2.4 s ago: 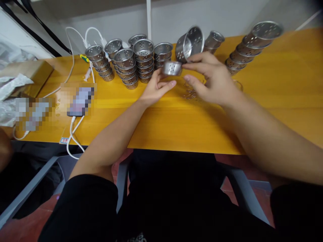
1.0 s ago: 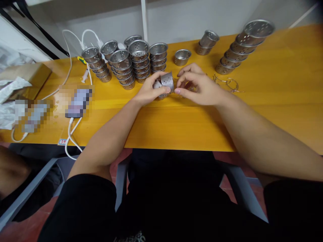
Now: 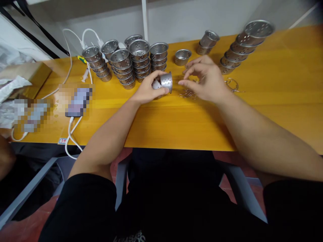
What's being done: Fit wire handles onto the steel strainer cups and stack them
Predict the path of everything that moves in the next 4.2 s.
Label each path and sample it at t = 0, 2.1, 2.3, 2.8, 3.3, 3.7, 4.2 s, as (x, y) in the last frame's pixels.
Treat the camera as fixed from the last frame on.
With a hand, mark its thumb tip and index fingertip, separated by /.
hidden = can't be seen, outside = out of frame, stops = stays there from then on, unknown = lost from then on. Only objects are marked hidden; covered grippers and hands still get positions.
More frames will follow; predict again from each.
perforated steel strainer cup: (167, 82) hidden (160, 45) stops
perforated steel strainer cup: (157, 84) (160, 80) (159, 80) (164, 84) (165, 85) (166, 88) (162, 84)
left hand: (172, 92)/(167, 78) (166, 89)/(160, 71) (165, 88)/(159, 70) (169, 97)/(169, 76) (169, 97)/(170, 76) (168, 101)/(170, 81) (167, 94)/(163, 77)

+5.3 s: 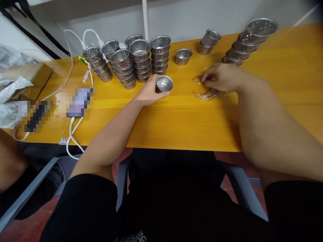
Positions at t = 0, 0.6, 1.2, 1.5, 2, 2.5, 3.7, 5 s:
perforated steel strainer cup: (164, 85) (166, 85) (176, 75) (176, 75) (176, 75) (176, 75) (176, 75) (168, 88)
perforated steel strainer cup: (183, 56) (183, 56) (182, 57) (168, 77) (169, 82) (168, 82) (162, 75) (169, 80)
left hand: (165, 95)/(164, 78) (165, 93)/(164, 74) (169, 90)/(166, 67) (170, 89)/(168, 65) (169, 94)/(174, 69) (170, 91)/(174, 70) (169, 84)/(161, 67) (172, 93)/(166, 79)
right hand: (205, 82)/(201, 84) (184, 70)/(186, 57) (182, 72)/(184, 70) (164, 96)/(161, 84) (164, 100)/(161, 85) (166, 91)/(166, 83) (185, 81)/(188, 72) (172, 88)/(165, 76)

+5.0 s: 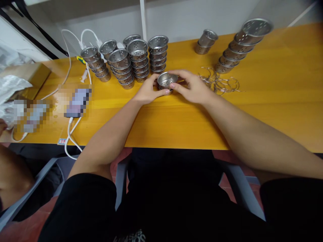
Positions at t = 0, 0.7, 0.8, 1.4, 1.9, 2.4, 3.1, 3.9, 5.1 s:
perforated steel strainer cup: (166, 87) (167, 87) (167, 87) (164, 83) (171, 81) stops
perforated steel strainer cup: (167, 80) (168, 79) (169, 78) (165, 74) (172, 70) stops
perforated steel strainer cup: (209, 38) (209, 38) (209, 38) (205, 39) (203, 45) (177, 51) (165, 77) (168, 81) (161, 73)
perforated steel strainer cup: (202, 48) (202, 48) (202, 48) (200, 48) (195, 55) (166, 63) (156, 79) (157, 82) (152, 76)
left hand: (170, 93)/(165, 79) (169, 91)/(165, 76) (169, 91)/(165, 76) (163, 85)/(159, 73) (165, 90)/(165, 83) (166, 75)/(160, 59) (173, 83)/(165, 70) (168, 95)/(166, 74) (164, 81)/(160, 69)
right hand: (170, 88)/(164, 76) (168, 85)/(164, 73) (169, 84)/(165, 72) (202, 55)/(208, 35) (194, 61)/(195, 57) (169, 72)/(174, 76) (164, 95)/(163, 89) (170, 94)/(176, 88) (188, 81)/(189, 74)

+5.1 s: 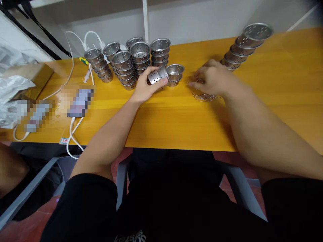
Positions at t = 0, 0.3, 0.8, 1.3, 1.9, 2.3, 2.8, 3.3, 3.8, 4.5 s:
perforated steel strainer cup: (163, 75) (171, 78) (190, 63) (187, 65) (182, 70) (182, 68) stops
perforated steel strainer cup: (153, 78) (158, 81) (161, 84) (165, 88) (165, 89) (165, 86) (165, 83) (164, 83) (167, 83) (163, 79)
left hand: (166, 83)/(161, 71) (169, 86)/(166, 74) (173, 88)/(167, 69) (176, 93)/(172, 76) (176, 95)/(173, 79) (175, 97)/(170, 76) (172, 96)/(168, 73) (170, 94)/(170, 72) (170, 91)/(173, 71) (169, 86)/(162, 70)
right hand: (189, 83)/(190, 76) (170, 93)/(169, 69) (180, 71)/(186, 52) (178, 73)/(184, 53) (177, 71)/(176, 59) (177, 70)/(180, 58) (167, 90)/(163, 85) (163, 96)/(165, 88) (166, 92)/(172, 88) (195, 63)/(200, 61)

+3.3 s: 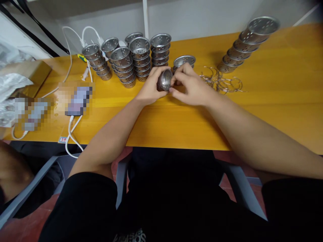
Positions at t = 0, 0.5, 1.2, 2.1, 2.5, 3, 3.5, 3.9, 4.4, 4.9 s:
perforated steel strainer cup: (176, 81) (176, 81) (176, 81) (168, 90) (169, 90) (169, 90) (170, 89) (174, 84) (176, 72) (178, 63)
perforated steel strainer cup: (176, 69) (176, 69) (176, 69) (170, 83) (169, 84) (170, 84) (171, 83) (175, 78) (177, 67) (181, 56)
perforated steel strainer cup: (184, 63) (184, 63) (184, 63) (175, 72) (170, 78) (171, 77) (171, 77) (176, 72) (178, 60) (185, 47)
perforated steel strainer cup: (165, 80) (167, 81) (163, 76) (165, 66) (170, 68) (171, 68) (172, 68) (177, 62) (179, 51) (188, 37)
left hand: (170, 92)/(170, 69) (170, 89)/(174, 68) (169, 83)/(162, 67) (165, 70)/(158, 51) (168, 73)/(165, 55) (173, 78)/(167, 54) (171, 80)/(166, 54) (168, 85)/(166, 61) (164, 84)/(166, 71) (162, 85)/(166, 75)
right hand: (163, 94)/(165, 85) (166, 89)/(172, 86) (197, 59)/(201, 57) (171, 89)/(172, 61) (169, 91)/(170, 57) (169, 88)/(166, 62) (170, 84)/(166, 58) (175, 77)/(177, 49) (165, 93)/(166, 76) (168, 94)/(167, 83)

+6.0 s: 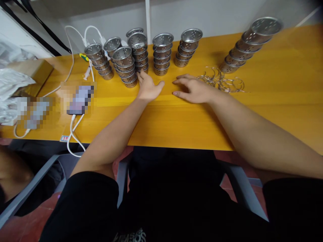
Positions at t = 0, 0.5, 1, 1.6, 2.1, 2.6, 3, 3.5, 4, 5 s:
stack of steel strainer cups: (140, 52) (146, 49) (150, 45) stops
perforated steel strainer cup: (122, 56) (122, 56) (121, 55) (119, 54) (157, 58) (162, 65) (166, 69) (164, 72) (161, 73) (163, 76)
thin wire handle: hidden hidden hidden hidden hidden hidden hidden (206, 78) (206, 77) (184, 78)
left hand: (161, 83)/(147, 67) (157, 83)/(153, 72) (148, 57)/(130, 28) (125, 55)/(101, 43) (159, 72)/(150, 41) (164, 80)/(157, 52) (169, 81)/(161, 57) (167, 85)/(161, 62) (164, 85)/(159, 65) (166, 85)/(165, 66)
right hand: (171, 95)/(169, 84) (171, 95)/(168, 84) (171, 95)/(168, 84) (171, 95)/(168, 84) (173, 83)/(169, 74) (173, 81)/(168, 69) (175, 78)/(170, 69) (201, 80)/(208, 80) (210, 76)/(208, 77) (174, 72)/(173, 74)

